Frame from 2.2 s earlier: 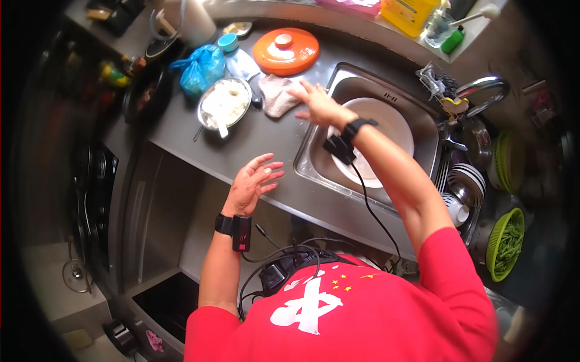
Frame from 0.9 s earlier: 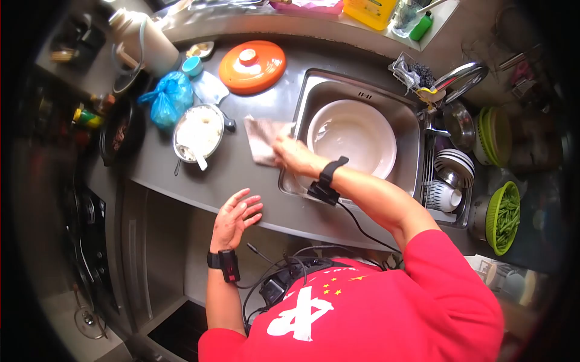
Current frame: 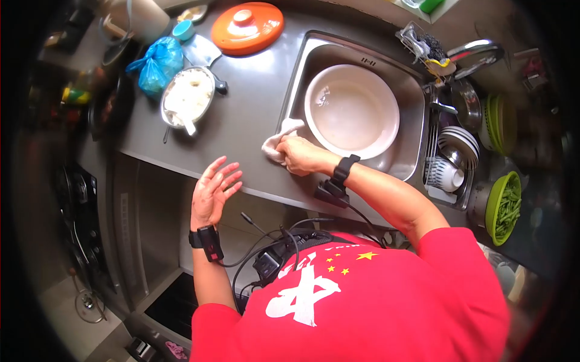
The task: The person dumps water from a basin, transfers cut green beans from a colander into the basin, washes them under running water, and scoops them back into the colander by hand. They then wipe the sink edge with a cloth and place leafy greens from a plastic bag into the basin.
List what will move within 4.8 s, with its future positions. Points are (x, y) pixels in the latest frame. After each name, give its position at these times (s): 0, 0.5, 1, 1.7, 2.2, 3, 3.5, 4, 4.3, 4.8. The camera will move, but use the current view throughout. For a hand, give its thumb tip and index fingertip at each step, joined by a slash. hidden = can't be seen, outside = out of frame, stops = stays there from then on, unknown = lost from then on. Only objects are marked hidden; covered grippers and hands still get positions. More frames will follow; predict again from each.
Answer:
pale pink cloth: (279, 141) (360, 169) (343, 176) (387, 142) (272, 51) (272, 59) stops
left hand: (221, 173)/(224, 158) (242, 160)/(247, 145) (249, 162)/(253, 145) (259, 169)/(261, 154) (220, 193)/(226, 179) (135, 146)/(137, 137) (261, 158)/(270, 138) (309, 208)/(323, 187) (334, 230)/(360, 212) (327, 215)/(344, 195)
right hand: (289, 155)/(286, 156) (375, 182)/(370, 182) (371, 197)/(360, 184) (406, 148)/(399, 135) (280, 53)/(282, 40) (314, 154)/(310, 153) (340, 210)/(336, 207) (342, 258)/(337, 258) (345, 268)/(342, 269) (359, 261)/(359, 260)

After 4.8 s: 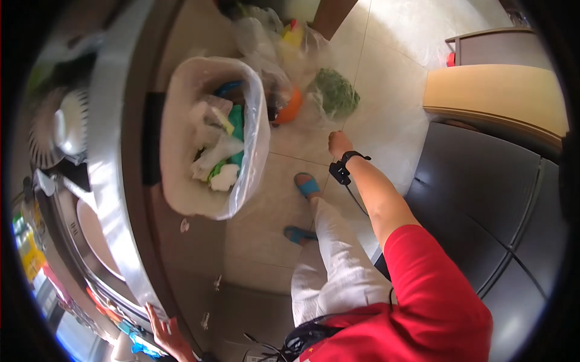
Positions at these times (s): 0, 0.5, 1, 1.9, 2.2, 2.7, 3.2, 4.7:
clear plastic bag: (332, 96) (331, 92) (343, 143) outside (135, 349) (122, 357) (116, 340) (130, 318)
bunch of leafy greens: (334, 93) (335, 92) (339, 132) (137, 344) (142, 321) (128, 330) (122, 314) (127, 291)
left hand: (171, 321)/(147, 306) (160, 317)/(151, 311) (172, 322)/(147, 304) (179, 354)/(147, 328) (163, 339)/(142, 315) (149, 339)/(131, 322) (146, 338)/(129, 326) (153, 340)/(133, 327)
right hand: (330, 143)/(330, 141) (319, 117)/(323, 112) (396, 112)/(390, 107) unknown

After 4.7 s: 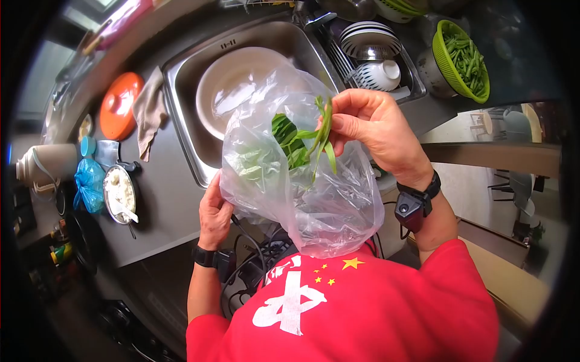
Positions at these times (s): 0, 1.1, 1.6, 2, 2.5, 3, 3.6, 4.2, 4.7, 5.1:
clear plastic bag: (299, 167) (279, 162) (293, 167) (288, 166) (289, 167) (283, 165) (264, 145) (271, 133) (293, 141) (290, 180)
bunch of leafy greens: (283, 148) (272, 148) (272, 151) (262, 150) (267, 148) (259, 150) (289, 167) (288, 173) (287, 139) (267, 154)
single long green leaf: (324, 129) hidden (318, 136) (392, 148) (388, 155) hidden hidden hidden hidden hidden
left hand: (234, 201)/(226, 168) (235, 198)/(223, 168) (236, 194)/(224, 165) (236, 191)/(229, 165) (236, 191)/(225, 166) (236, 193)/(226, 167) (220, 181)/(226, 171) (216, 173)/(226, 160) (219, 169)/(222, 145) (221, 177)/(222, 149)
right hand: (331, 118)/(323, 118) (314, 175)/(308, 172) (363, 157)/(352, 150) (435, 168)/(430, 162) (418, 170)/(417, 159) (350, 168)/(347, 136) (349, 149)/(349, 142) (355, 180)/(353, 169) (349, 134)/(346, 107) (292, 159)/(287, 155)

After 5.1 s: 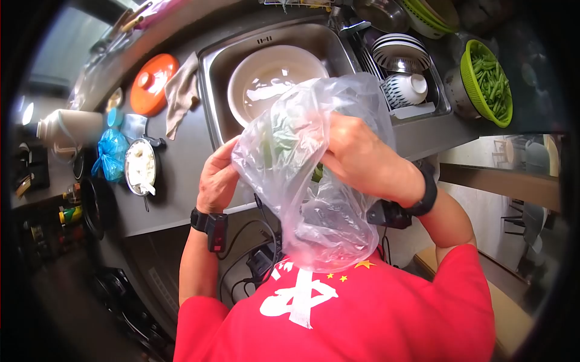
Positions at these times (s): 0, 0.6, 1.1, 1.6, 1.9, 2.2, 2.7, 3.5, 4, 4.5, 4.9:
clear plastic bag: (308, 172) (314, 167) (315, 161) (325, 157) (326, 157) (330, 156) (351, 158) (354, 171) (349, 158) (301, 171) (261, 183)
bunch of leafy greens: (290, 145) (284, 156) (280, 163) (292, 168) (300, 163) (291, 163) (318, 153) (324, 161) (322, 151) (286, 154) (239, 178)
left hand: (244, 161)/(248, 135) (247, 154)/(255, 129) (245, 141)/(256, 122) (225, 151)/(216, 139) (262, 182)/(263, 188) (276, 159)/(279, 148) (293, 152)/(296, 121) (316, 150)/(309, 122) (296, 167)/(293, 168) (214, 188)/(212, 190) (182, 174)/(174, 158)
right hand: (312, 151)/(308, 146) (315, 163)/(297, 129) (312, 170)/(292, 135) (320, 155)/(309, 136) (328, 152)/(325, 132) (294, 161)/(290, 137) (328, 157)/(321, 133) (338, 163)/(331, 143) (334, 159)/(327, 140) (308, 156)/(302, 139) (252, 173)/(247, 158)

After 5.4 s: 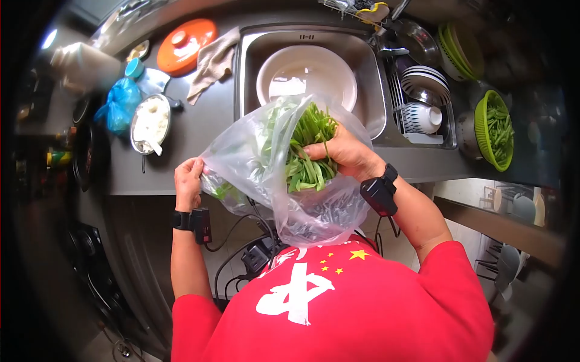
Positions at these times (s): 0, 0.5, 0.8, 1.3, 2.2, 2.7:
clear plastic bag: (281, 172) (276, 168) (269, 166) (253, 164) (268, 153) (251, 162)
bunch of leafy greens: (301, 147) (319, 133) (310, 137) (283, 140) (311, 74) (304, 80)
left hand: (201, 158)/(207, 162) (199, 173)/(204, 176) (196, 172)/(201, 177) (209, 143)/(208, 129) (205, 149)/(209, 152) (189, 166)/(194, 166)
right hand: (305, 151)/(293, 127) (330, 139)/(312, 112) (327, 141)/(309, 119) (291, 149)/(276, 122) (335, 70)/(316, 64) (330, 63)/(322, 65)

